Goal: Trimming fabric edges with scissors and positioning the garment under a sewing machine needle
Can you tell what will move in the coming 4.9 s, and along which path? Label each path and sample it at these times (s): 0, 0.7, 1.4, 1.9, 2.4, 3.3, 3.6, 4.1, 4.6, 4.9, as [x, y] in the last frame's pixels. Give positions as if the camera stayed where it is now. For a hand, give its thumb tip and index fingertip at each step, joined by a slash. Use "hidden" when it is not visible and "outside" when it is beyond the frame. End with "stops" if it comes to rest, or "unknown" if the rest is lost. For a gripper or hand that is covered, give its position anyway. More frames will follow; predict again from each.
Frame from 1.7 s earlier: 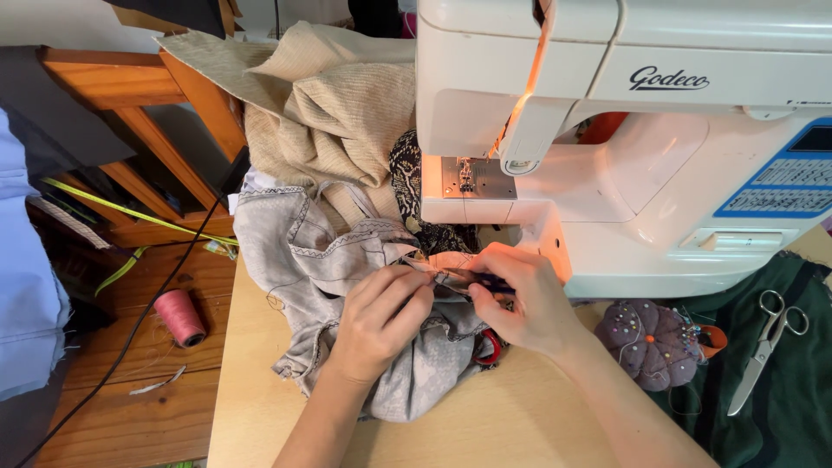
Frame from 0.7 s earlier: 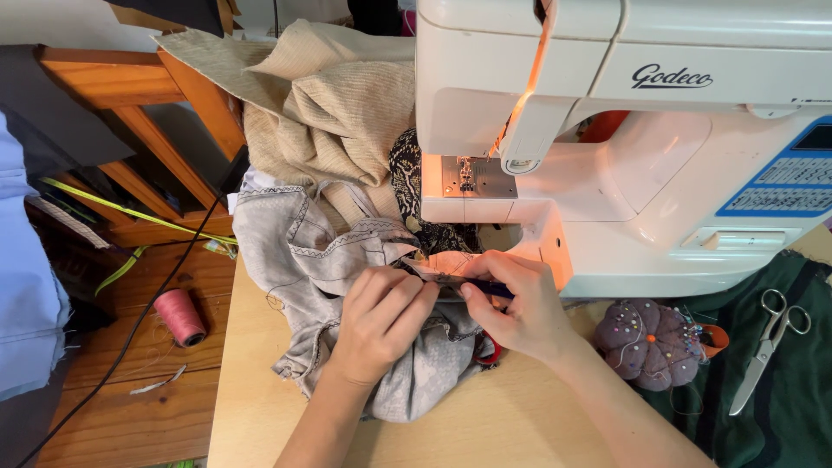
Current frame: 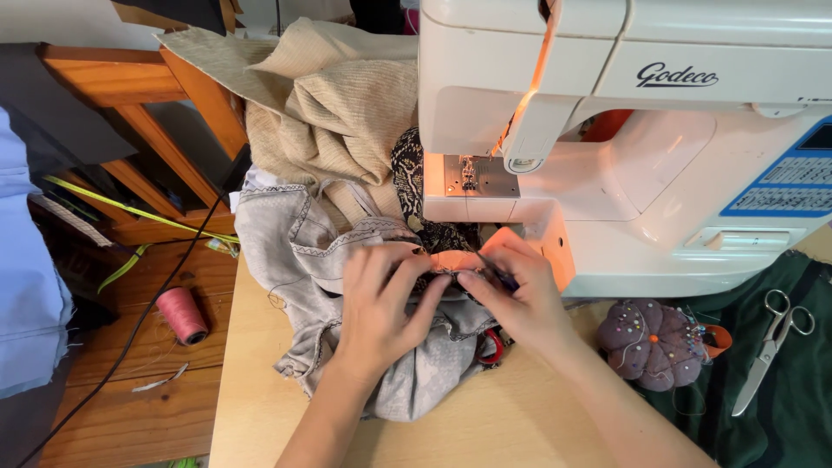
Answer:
blue thread snips: [498, 273] [502, 260] [502, 264] [516, 267] [517, 271] [527, 236] [504, 270] [518, 251] [505, 261] [513, 250]
left hand: [440, 276]/[431, 271] [419, 256]/[435, 263] [437, 272]/[439, 284] [434, 296]/[427, 328] [435, 294]/[430, 325] [403, 247]/[400, 267] [422, 259]/[411, 270] [354, 262]/[334, 229] [277, 235]/[291, 226] [290, 256]/[289, 238]
right hand: [466, 271]/[465, 267] [468, 256]/[476, 275] [465, 268]/[468, 280] [481, 264]/[475, 255] [481, 262]/[477, 259] [492, 246]/[494, 250] [457, 269]/[458, 259] [515, 253]/[503, 248] [482, 254]/[481, 252] [506, 240]/[504, 244]

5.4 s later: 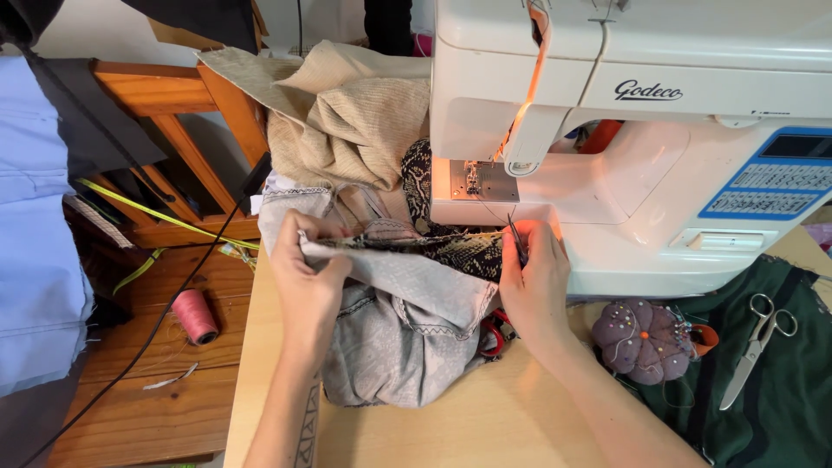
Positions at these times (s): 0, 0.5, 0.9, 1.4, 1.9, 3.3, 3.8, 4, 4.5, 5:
blue thread snips: [517, 243] [470, 242] [428, 242] [432, 246] [458, 230] [509, 285] [537, 343] [530, 335] [557, 340] [557, 340]
thin dark sewing thread: hidden hidden hidden hidden hidden hidden hidden hidden [711, 162] outside
left hand: [344, 269]/[321, 245] [356, 275]/[335, 247] [361, 281]/[349, 239] [395, 267]/[393, 249] [399, 243]/[408, 231] [445, 307]/[443, 297] [412, 248]/[422, 251] [423, 261]/[434, 265] [451, 284]/[436, 293] [451, 275]/[445, 271]
right hand: [511, 231]/[511, 237] [433, 269]/[438, 232] [398, 259]/[396, 250] [404, 249]/[407, 253] [424, 255]/[428, 245] [510, 296]/[510, 282] [534, 351]/[538, 344] [524, 344]/[532, 340] [702, 184]/[700, 164] outside

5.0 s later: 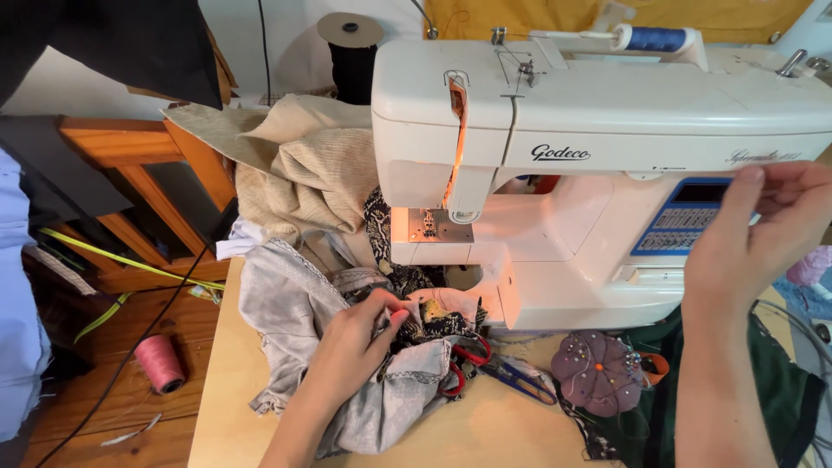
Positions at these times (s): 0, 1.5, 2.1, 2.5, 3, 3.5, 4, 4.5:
grey garment with black patterned side: [358, 338] [331, 340] stops
thin dark sewing thread: [747, 169] [449, 56] [479, 282] [445, 278] [438, 237] [428, 208] [424, 215] [409, 250]
left hand: [407, 318]/[402, 313] [412, 38]/[423, 42] [451, 278]/[450, 290] [438, 337]/[436, 337] [438, 240]/[435, 243] [406, 215]/[401, 230] [411, 223]/[400, 222] [402, 257]/[408, 259]
right hand: [753, 166]/[764, 170] [513, 282]/[514, 285] [499, 290]/[498, 293] [452, 251]/[436, 269] [440, 245]/[446, 276] [445, 212]/[451, 229] [447, 217]/[454, 237] [387, 285]/[390, 290]

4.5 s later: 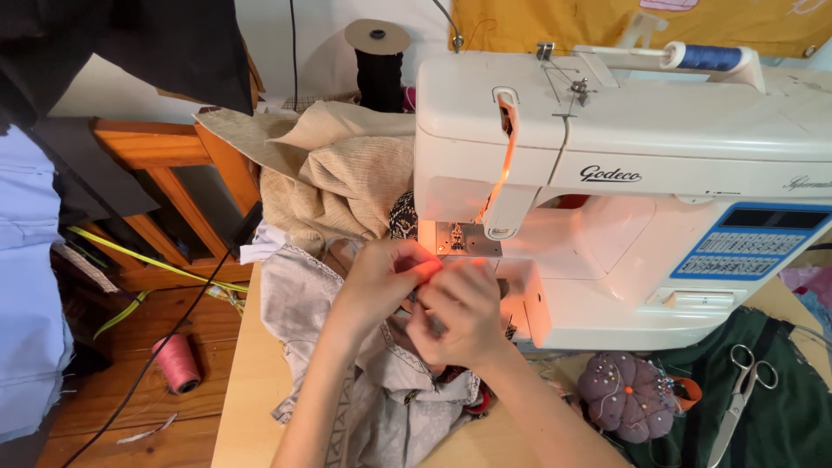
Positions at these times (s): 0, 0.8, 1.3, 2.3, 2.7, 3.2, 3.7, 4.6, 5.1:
thin dark sewing thread: [442, 264] [401, 271] [427, 264] [447, 275] [445, 277] [448, 260] [456, 246] [433, 252] [453, 248]
left hand: [433, 271]/[438, 273] [369, 255]/[372, 262] [400, 263]/[405, 270] [441, 282]/[444, 269] [439, 271]/[441, 273] [434, 259]/[434, 262] [428, 259]/[447, 254] [427, 256]/[432, 254] [435, 253]/[442, 243]
right hand: [420, 300]/[423, 305] [437, 300]/[442, 302] [452, 279]/[444, 266] [455, 279]/[451, 278] [444, 284]/[452, 264] [456, 260]/[457, 269] [466, 250]/[470, 246] [505, 219]/[506, 214] [469, 250]/[469, 247]

